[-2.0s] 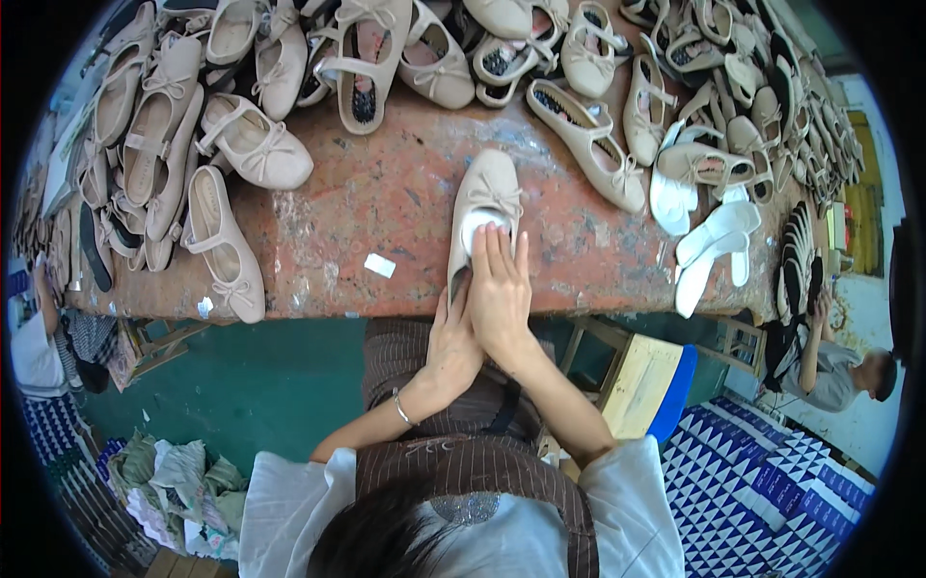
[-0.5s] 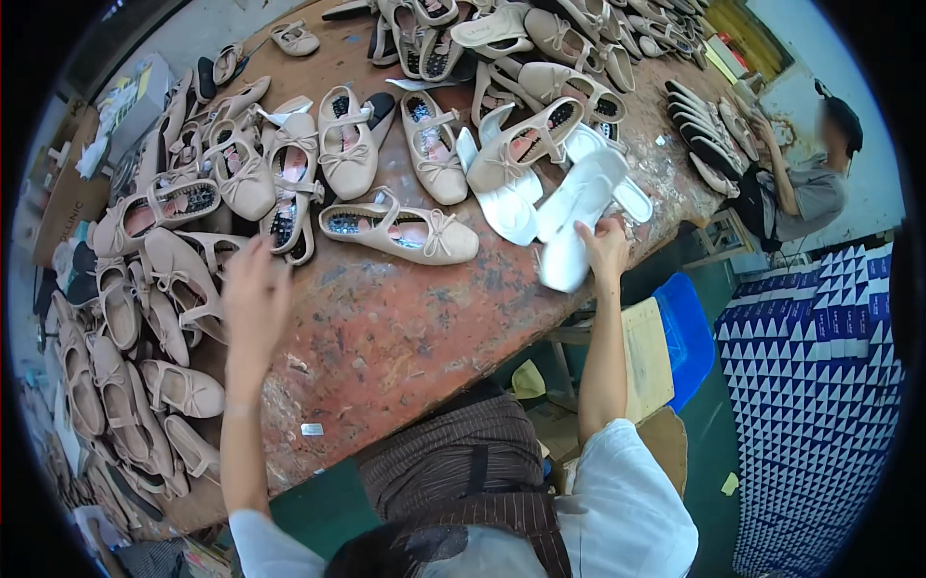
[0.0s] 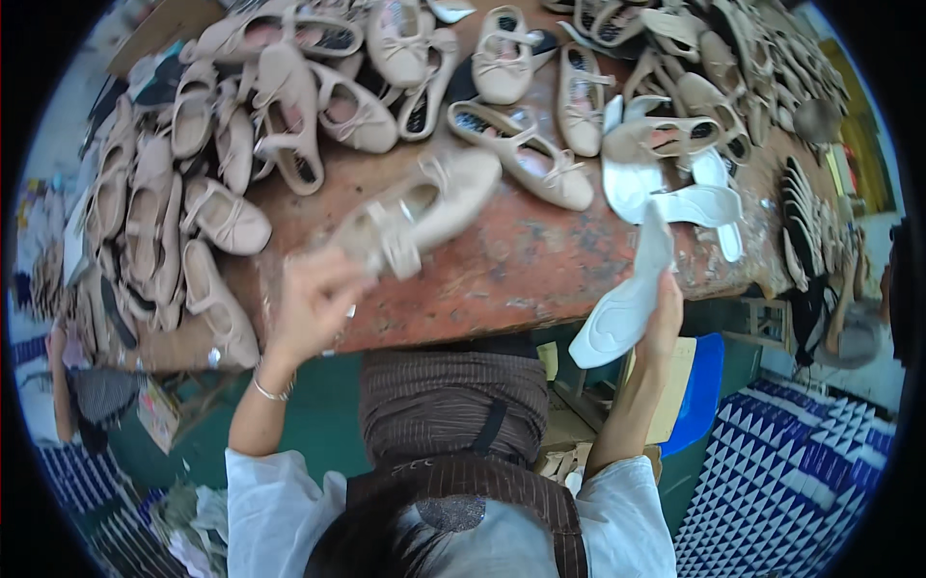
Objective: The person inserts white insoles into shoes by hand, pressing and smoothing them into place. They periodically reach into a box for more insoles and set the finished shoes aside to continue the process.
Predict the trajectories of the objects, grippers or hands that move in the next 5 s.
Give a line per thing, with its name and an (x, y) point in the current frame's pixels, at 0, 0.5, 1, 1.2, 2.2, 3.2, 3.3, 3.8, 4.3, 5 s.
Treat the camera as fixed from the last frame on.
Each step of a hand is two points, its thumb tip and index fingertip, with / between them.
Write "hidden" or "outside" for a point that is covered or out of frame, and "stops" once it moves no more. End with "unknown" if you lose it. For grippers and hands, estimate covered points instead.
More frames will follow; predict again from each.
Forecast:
beige ballet shoe with bow: (417, 214) (387, 305) (386, 303) (385, 306) (389, 309) (386, 298) (392, 283) (407, 259) (411, 255) (415, 254)
white insole: (628, 296) (450, 299) (405, 306) (399, 309) (405, 309) (394, 295) (395, 282) (410, 317) (408, 280) (413, 265)
left hand: (362, 276)/(363, 269) (343, 334)/(308, 310) (364, 340)/(318, 301) (364, 338)/(319, 314) (335, 318)/(320, 314) (329, 310)/(321, 312) (352, 325)/(344, 326) (450, 361)/(444, 326) (441, 361)/(440, 336) (450, 355)/(447, 327)
right hand: (664, 270)/(639, 253) (437, 323)/(415, 312) (383, 322)/(367, 309) (376, 322)/(363, 311) (382, 334)/(367, 318) (394, 325)/(389, 315) (408, 282)/(401, 263) (417, 332)/(403, 296) (416, 286)/(397, 260) (412, 301)/(410, 264)

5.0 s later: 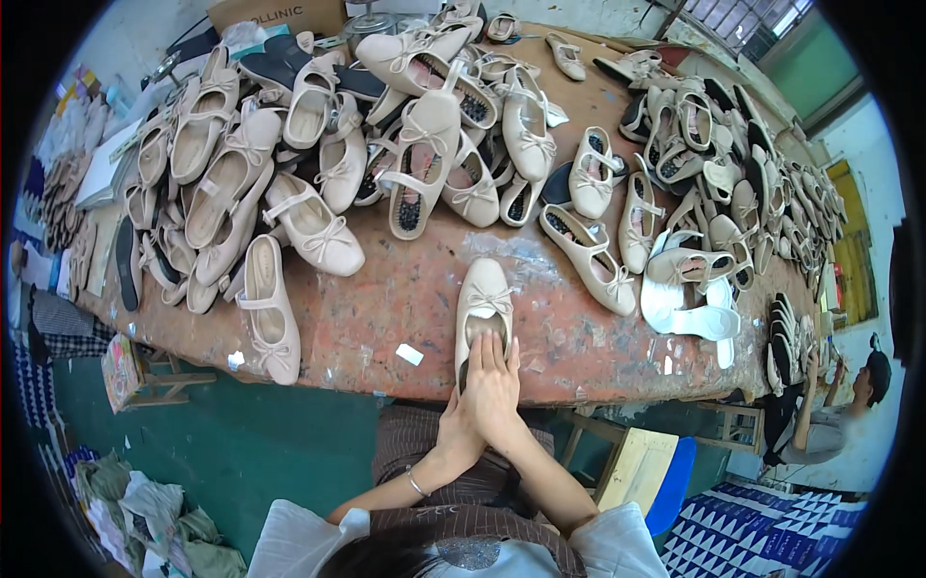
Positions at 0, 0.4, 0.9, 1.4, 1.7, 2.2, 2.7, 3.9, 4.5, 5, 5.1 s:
beige ballet shoe with bow: (427, 72) (427, 72) (427, 72) (427, 72) (433, 77) (568, 293) (482, 354) (487, 359) (503, 342) (505, 326) (506, 323)
white insole: (694, 321) (694, 321) (694, 321) (694, 321) (677, 345) (637, 393) (541, 357) (498, 368) (503, 343) (498, 357) (495, 331)
left hand: (489, 416)/(494, 391) (482, 415)/(487, 390) (479, 378)/(475, 355) (289, 100)/(273, 81) (444, 82)/(408, 84) (529, 266)/(551, 239) (425, 364)/(404, 332) (419, 335)/(412, 341) (448, 386)/(436, 392) (506, 412)/(508, 378) (497, 412)/(500, 383)
right hand: (473, 361)/(480, 328) (474, 321)/(476, 311) (479, 338)/(467, 317) (681, 342)/(678, 320) (720, 365)/(731, 356) (665, 378)/(645, 364) (527, 376)/(516, 362) (456, 381)/(436, 359) (534, 317)/(546, 286) (506, 372)/(506, 341) (506, 342)/(500, 315)

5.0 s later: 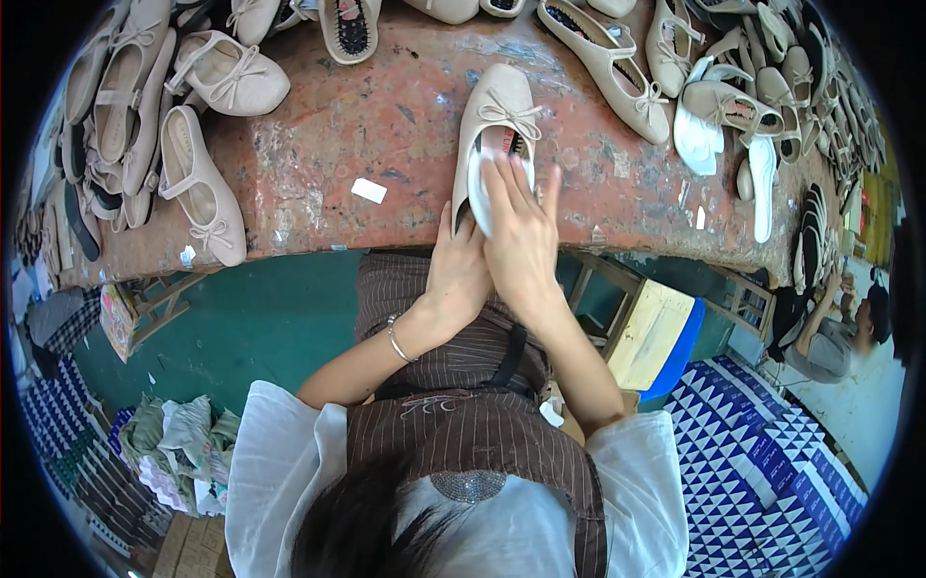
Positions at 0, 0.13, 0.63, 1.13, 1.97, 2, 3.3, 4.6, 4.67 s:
white insole: (486, 188) (482, 155) (501, 151) hidden hidden hidden hidden hidden hidden
beige ballet shoe with bow: outside outside outside outside outside outside (451, 176) (454, 180) (455, 186)
white insole: (696, 142) (696, 142) (696, 142) (696, 142) (691, 124) (692, 122) (599, 172) (486, 184) (483, 190)
left hand: (502, 258)/(504, 215) (491, 259)/(494, 221) (497, 262)/(499, 224) (484, 260)/(491, 225) (80, 135)/(65, 128) unknown
right hand: (499, 208)/(496, 167) (498, 169)/(489, 135) (497, 193)/(514, 151) (482, 165)/(498, 133) (668, 137)/(690, 129) (667, 134)/(689, 129) (603, 190)/(601, 160) (426, 225)/(410, 205) (426, 239)/(410, 216)

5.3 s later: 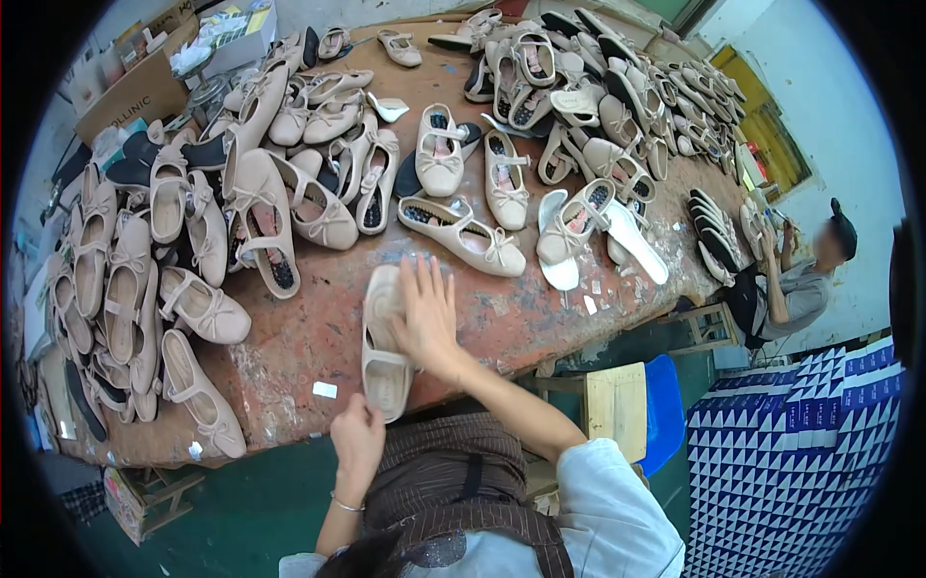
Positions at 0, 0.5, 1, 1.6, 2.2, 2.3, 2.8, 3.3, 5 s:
beige ballet shoe with bow: (386, 344) (388, 329) (399, 326) (376, 322) hidden hidden hidden hidden hidden
white insole: (386, 344) (385, 347) (387, 322) hidden hidden hidden hidden hidden hidden
beige ballet shoe with bow: hidden hidden hidden hidden hidden hidden (479, 67) (361, 362) (353, 359)
white insole: (556, 249) (556, 249) (556, 249) (556, 249) (556, 235) (562, 230) (593, 245) (525, 346) (360, 356)
left hand: (368, 405)/(363, 412) (438, 408)/(427, 380) (437, 407)/(429, 379) (421, 400)/(412, 377) (241, 156)/(230, 123) (423, 129)/(421, 102) (455, 64)/(451, 68) (303, 372)/(300, 364) (318, 383)/(295, 376)
right hand: (396, 309)/(400, 265) (395, 350)/(382, 322) (400, 350)/(390, 327) (377, 335)/(375, 325) (534, 227)/(557, 217) (547, 224)/(560, 219) (625, 242)/(618, 229) (530, 295)/(493, 295) (347, 376)/(331, 376)

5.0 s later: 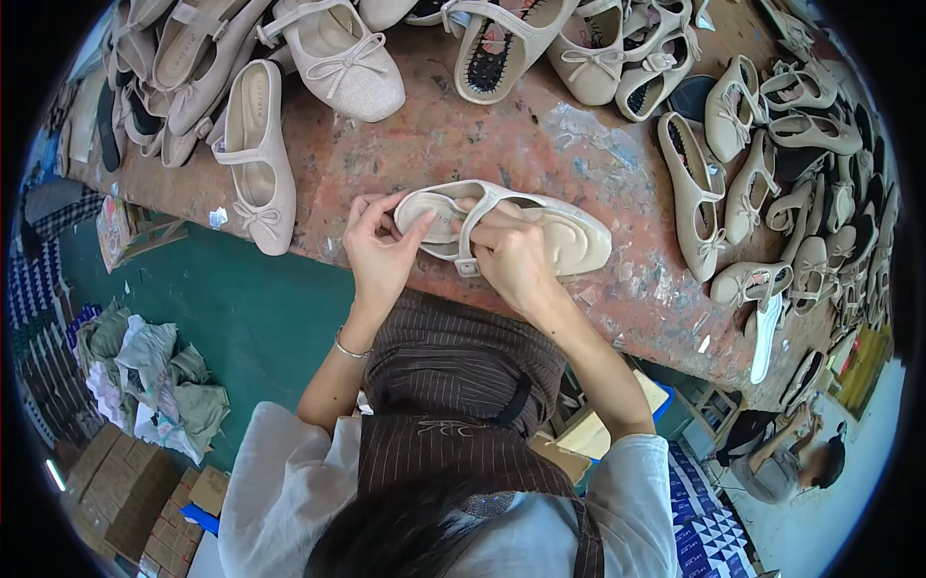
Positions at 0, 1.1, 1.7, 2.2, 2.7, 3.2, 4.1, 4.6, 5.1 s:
beige ballet shoe with bow: (495, 224) (533, 227) (525, 200) (524, 201) (511, 183) hidden hidden hidden hidden
white insole: (514, 234) (537, 225) (527, 211) (519, 201) hidden hidden hidden hidden hidden
beige ballet shoe with bow: hidden hidden hidden hidden hidden hidden (668, 214) (499, 210) (501, 234)
white insole: (765, 335) (765, 335) (765, 335) (765, 335) (765, 335) (765, 335) (679, 372) (650, 333) (541, 256)
left hand: (431, 220)/(406, 194) (462, 275)/(452, 276) (511, 309)/(520, 277) (512, 310)/(520, 276) (504, 297)/(512, 265) unknown
right hand: (476, 238)/(457, 227) (573, 180)/(605, 149) (516, 216)/(526, 188) (500, 240)/(519, 200) (491, 177)/(502, 156) (752, 342)/(743, 337) (699, 374)/(692, 341) (649, 337)/(639, 308) (505, 265)/(495, 249)

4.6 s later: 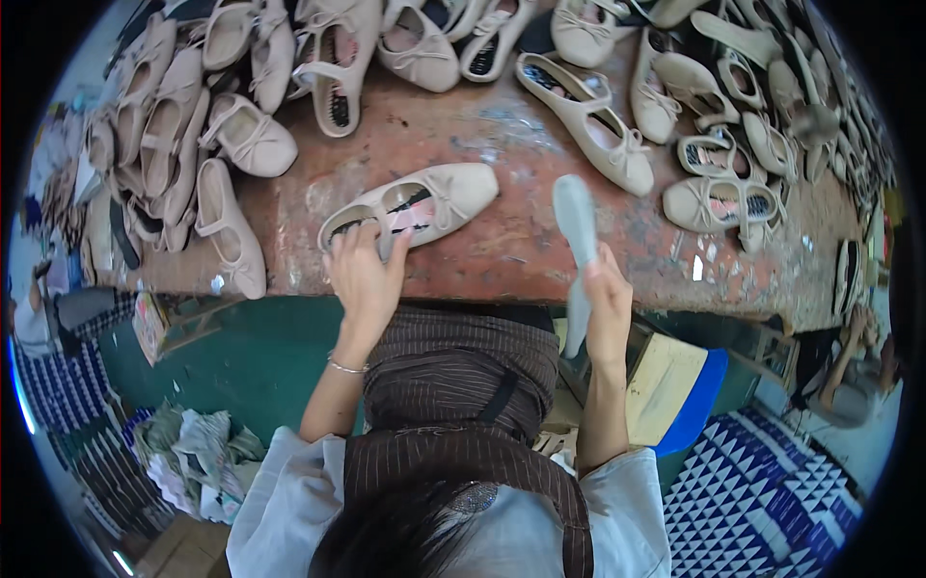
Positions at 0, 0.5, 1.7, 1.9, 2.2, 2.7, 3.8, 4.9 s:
beige ballet shoe with bow: (411, 211) (413, 229) (413, 226) (415, 211) (414, 204) (423, 187) (426, 190) (134, 102)
white insole: (577, 260) (434, 228) (410, 223) (409, 210) (406, 197) (409, 197) hidden hidden
left hand: (398, 238)/(378, 238) (356, 253)/(328, 234) (339, 232)/(341, 235) (356, 246)/(352, 249) (443, 286)/(425, 260) (460, 297)/(448, 249) (448, 296)/(441, 261) (148, 155)/(124, 134)
right hand: (584, 267)/(564, 243) (421, 252)/(408, 241) (406, 261)/(394, 246) (426, 237)/(411, 225) (417, 189)/(430, 155) (430, 206)/(415, 170) (419, 205)/(424, 178) (688, 207)/(683, 177)

